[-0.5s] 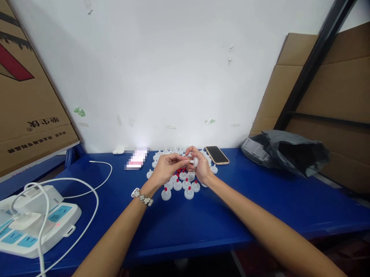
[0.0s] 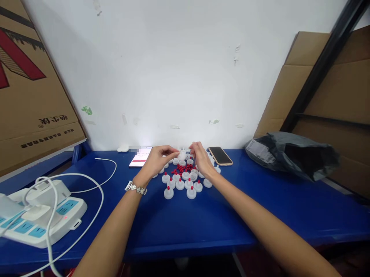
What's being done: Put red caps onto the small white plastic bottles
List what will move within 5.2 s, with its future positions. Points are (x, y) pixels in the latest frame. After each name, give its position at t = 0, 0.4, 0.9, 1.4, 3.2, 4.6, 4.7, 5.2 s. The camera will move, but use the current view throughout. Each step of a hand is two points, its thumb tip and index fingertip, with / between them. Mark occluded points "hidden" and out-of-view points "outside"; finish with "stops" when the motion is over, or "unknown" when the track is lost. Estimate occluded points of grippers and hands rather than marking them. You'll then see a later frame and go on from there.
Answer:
white plastic nozzle bottle top: hidden hidden hidden (181, 162) (190, 159) (171, 167) (171, 167) hidden
left hand: (180, 155)/(180, 155) (171, 163)/(173, 164) (174, 166)/(174, 165) (170, 170)/(172, 173) (188, 156)/(187, 156) (171, 158)/(170, 161) (171, 159)/(171, 161) (175, 172)/(176, 173)

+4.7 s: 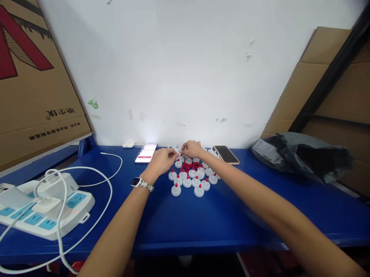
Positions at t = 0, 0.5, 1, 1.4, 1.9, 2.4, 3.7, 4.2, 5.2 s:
white plastic nozzle bottle top: hidden (197, 158) (200, 156) (200, 157) (190, 159) (178, 165) stops
left hand: (179, 155)/(178, 158) (182, 169)/(183, 170) (189, 157)/(188, 158) (198, 153)/(197, 155) (189, 146)/(188, 146) (173, 160)/(172, 162) (171, 170)/(174, 171) (174, 169)/(175, 169) (192, 155)/(190, 156)
right hand: (182, 152)/(183, 153) (197, 148)/(194, 150) (200, 145)/(196, 155) (201, 146)/(199, 152) (195, 148)/(195, 152) (180, 164)/(180, 165) (183, 155)/(180, 156) (187, 156)/(185, 159) (196, 147)/(193, 154)

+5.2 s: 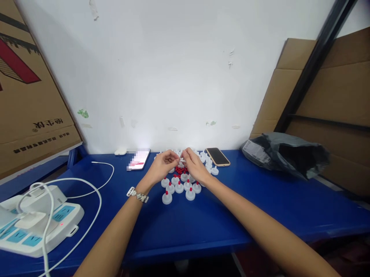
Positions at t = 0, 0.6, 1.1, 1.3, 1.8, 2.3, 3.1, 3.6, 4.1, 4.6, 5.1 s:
white plastic nozzle bottle top: (183, 160) (187, 157) (183, 157) (169, 168) (158, 172) hidden hidden hidden hidden hidden hidden
white plastic nozzle bottle top: hidden hidden hidden hidden hidden (178, 150) (186, 162) (188, 161) (189, 158) (175, 163) hidden
left hand: (181, 160)/(180, 161) (185, 157)/(183, 158) (179, 156)/(177, 157) (169, 165)/(168, 166) (166, 163)/(167, 161) (171, 171)/(173, 172) (181, 163)/(182, 163) (184, 162)/(184, 162) (189, 161)/(187, 162) (177, 161)/(176, 163) (175, 169)/(175, 172)
right hand: (184, 152)/(182, 158) (190, 148)/(187, 156) (189, 144)/(184, 149) (186, 152)/(187, 156) (173, 156)/(174, 157) (173, 149)/(172, 149) (188, 149)/(182, 152) (191, 147)/(185, 151) (192, 147)/(186, 152) (192, 143)/(188, 149) (178, 151)/(178, 152)

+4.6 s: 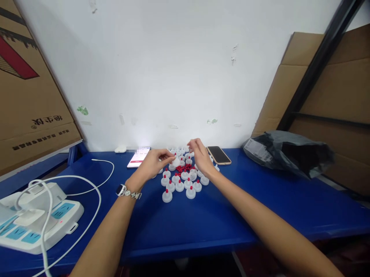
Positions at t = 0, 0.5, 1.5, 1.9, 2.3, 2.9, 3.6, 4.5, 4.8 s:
white plastic nozzle bottle top: hidden hidden hidden hidden (203, 174) (191, 154) (188, 152) (191, 153) (194, 157)
left hand: (177, 159)/(176, 161) (175, 168)/(175, 170) (180, 174)/(180, 174) (181, 173)/(181, 174) (183, 168)/(184, 169) (184, 154)/(182, 155) (184, 152)/(182, 153) (190, 152)/(187, 153) (190, 147)/(188, 148)
right hand: (193, 141)/(189, 147) (179, 149)/(179, 150) (190, 148)/(186, 148) (190, 148)/(185, 149) (199, 177)/(200, 176) (193, 142)/(193, 152) (195, 141)/(188, 147) (193, 147)/(191, 151) (194, 151)/(193, 156)

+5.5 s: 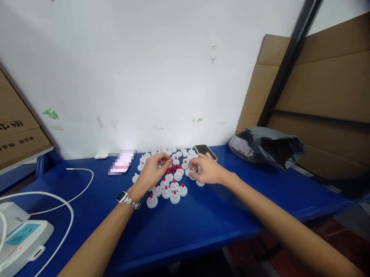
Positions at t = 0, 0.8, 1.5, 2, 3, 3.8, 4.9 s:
white plastic nozzle bottle top: hidden hidden hidden hidden hidden (176, 153) (181, 165)
white bottle top with red cap: hidden (185, 177) (177, 173) (175, 179) stops
left hand: (173, 160)/(174, 163) (174, 170)/(175, 172) (171, 176)/(170, 179) (167, 171)/(167, 174) (160, 164)/(160, 170) (166, 173)/(167, 174) (173, 160)/(174, 157)
right hand: (190, 173)/(192, 172) (194, 183)/(189, 178) (180, 179)/(181, 175) (175, 180)/(178, 176) (175, 170)/(176, 170) (174, 150)/(174, 150) (178, 151)/(176, 156)

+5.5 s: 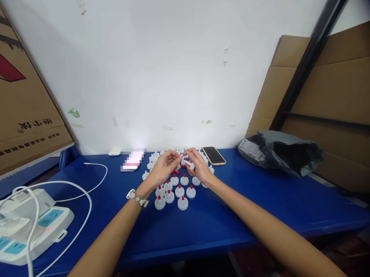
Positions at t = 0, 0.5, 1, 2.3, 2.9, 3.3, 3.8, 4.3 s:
left hand: (183, 158)/(180, 160) (185, 160)/(184, 162) (187, 156)/(184, 159) (167, 161)/(167, 163) (178, 173)/(178, 173) (180, 170)/(178, 170) (181, 160)/(180, 158) (185, 162)/(184, 162)
right hand: (188, 152)/(185, 156) (186, 154)/(185, 156) (185, 154)/(184, 156) (172, 153)/(174, 153) (184, 153)/(181, 158) (187, 151)/(185, 161) (186, 151)/(186, 158) (187, 151)/(186, 157)

